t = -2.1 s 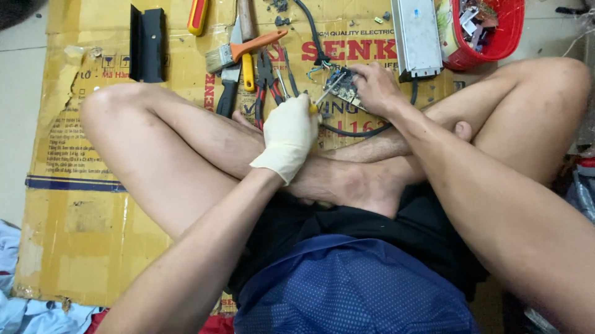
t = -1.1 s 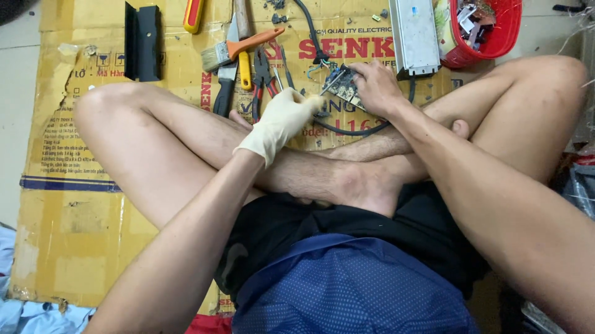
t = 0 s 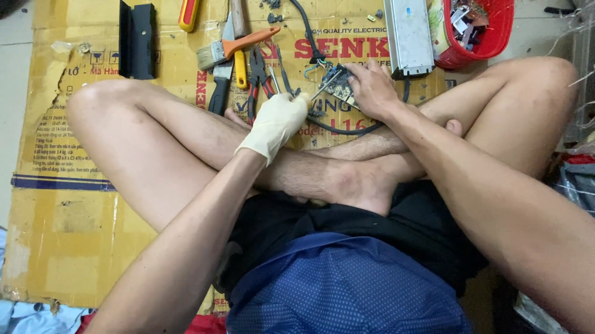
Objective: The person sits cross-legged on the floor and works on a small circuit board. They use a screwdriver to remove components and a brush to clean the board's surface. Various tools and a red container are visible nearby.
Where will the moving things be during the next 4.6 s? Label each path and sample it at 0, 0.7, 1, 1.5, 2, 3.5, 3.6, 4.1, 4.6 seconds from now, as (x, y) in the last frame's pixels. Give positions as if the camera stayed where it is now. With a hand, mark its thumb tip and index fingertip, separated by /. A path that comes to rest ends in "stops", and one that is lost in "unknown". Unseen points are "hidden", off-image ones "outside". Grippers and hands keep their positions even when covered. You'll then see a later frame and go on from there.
left hand: (305, 101)/(299, 114) (310, 110)/(292, 111) (306, 100)/(297, 105) (304, 99)/(299, 107) (306, 99)/(299, 104) (313, 107)/(297, 105) (312, 104)/(300, 110) (315, 109)/(305, 115) (317, 103)/(304, 119)
right hand: (352, 75)/(345, 62) (353, 75)/(347, 63) (353, 75)/(346, 62) (347, 88)/(346, 66) (349, 89)/(349, 65) (350, 93)/(349, 66) (350, 93)/(349, 66) (350, 92)/(349, 66) (349, 76)/(348, 58)

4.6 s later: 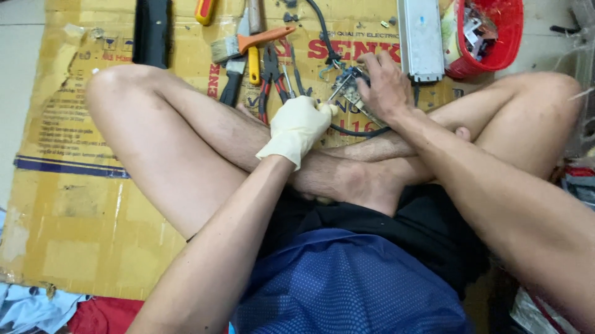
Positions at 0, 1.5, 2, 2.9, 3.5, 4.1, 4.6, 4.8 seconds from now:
yellow-handled screwdriver: (326, 103) (326, 109) (294, 74) (286, 56) (295, 60) stops
green circuit board: (354, 92) (368, 93) (368, 93) (360, 72) (362, 73) (379, 83) (386, 92) (391, 92)
red and black pliers: (271, 76) (271, 76) (271, 76) (271, 76) (271, 76) (271, 76) (275, 64) (276, 64)
small metal heat sink: hidden hidden hidden (359, 56) (357, 66) (377, 50) (377, 61) (386, 61)
left hand: (330, 103)/(315, 118) (330, 109)/(315, 120) (305, 76)/(303, 83) (302, 77)/(284, 79) (306, 82)/(292, 86) (248, 60)/(235, 67) (293, 89)/(263, 84) (288, 91)/(262, 84)
right hand: (360, 79)/(360, 61) (440, 23)/(441, 14) (389, 80)/(391, 74) (373, 80)/(379, 72) (363, 80)/(368, 94) (386, 58)/(359, 71) (403, 50)/(369, 77) (399, 56)/(381, 81)

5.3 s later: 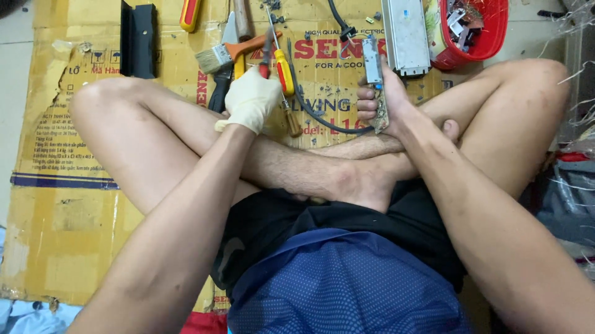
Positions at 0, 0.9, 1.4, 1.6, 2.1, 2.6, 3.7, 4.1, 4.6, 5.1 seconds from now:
green circuit board: (378, 89) (373, 91) (365, 87) (367, 85) (367, 79) (365, 84) (353, 57) stops
red and black pliers: (266, 61) (334, 85) (326, 96) (327, 95) (323, 92) (323, 95) (303, 86) (253, 62) (245, 92) (245, 92)
small metal heat sink: (372, 61) (365, 67) (354, 65) (355, 65) (349, 63) (346, 68) (359, 57) (339, 82) (336, 89) (343, 90)
left hand: (272, 83)/(271, 87) (321, 107)/(318, 116) (326, 114)/(314, 123) (325, 113)/(312, 122) (313, 105)/(306, 115) (317, 112)/(305, 114) (289, 100)/(285, 99) (251, 78)/(247, 74) (301, 75)/(295, 63) (325, 103)/(326, 105)
right hand: (383, 54)/(365, 80) (371, 61)/(362, 86) (370, 56)/(358, 87) (372, 46)/(344, 74) (354, 76)/(345, 84) (344, 81)/(342, 85) (354, 56)/(349, 56) (348, 83)/(347, 65) (347, 93)/(348, 83) (354, 92)/(366, 59)

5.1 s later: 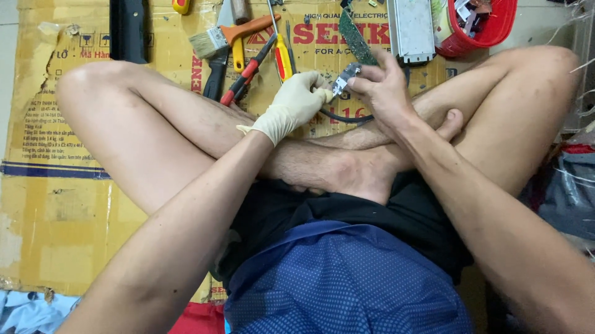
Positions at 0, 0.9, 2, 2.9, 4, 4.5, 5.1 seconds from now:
red and black pliers: (247, 72) (250, 42) (234, 66) stops
small metal heat sink: (343, 81) (338, 81) (333, 89) (334, 90) (338, 88) (332, 89) (332, 89)
small amber-handled screwdriver: (289, 111) (289, 111) (315, 100) (319, 107) hidden (324, 109) (324, 103)
left hand: (324, 94)/(325, 96) (242, 54)/(236, 51) (313, 113)/(316, 102) (316, 110)/(319, 103) (315, 107)/(320, 110) (328, 112)/(325, 99) (326, 107)/(327, 101)
right hand: (354, 83)/(367, 48) (340, 86)/(347, 76) (337, 93)/(343, 88) (338, 94)/(342, 87) (341, 92)/(349, 87) (337, 98)/(343, 90) (338, 97)/(344, 89)

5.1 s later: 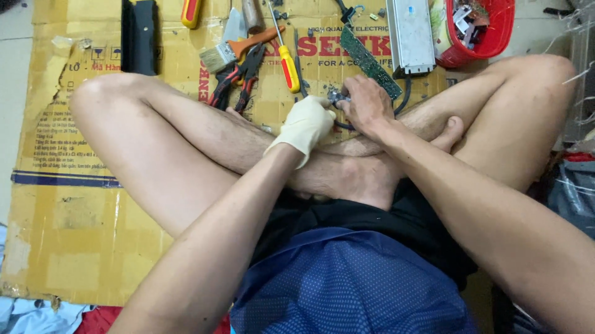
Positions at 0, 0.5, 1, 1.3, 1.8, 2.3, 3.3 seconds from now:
left hand: (332, 115)/(332, 108) (336, 106)/(338, 109) (330, 102)/(331, 103) (326, 106)/(328, 99) (327, 119)/(325, 117) (334, 108)/(334, 104) (329, 111)/(330, 105)

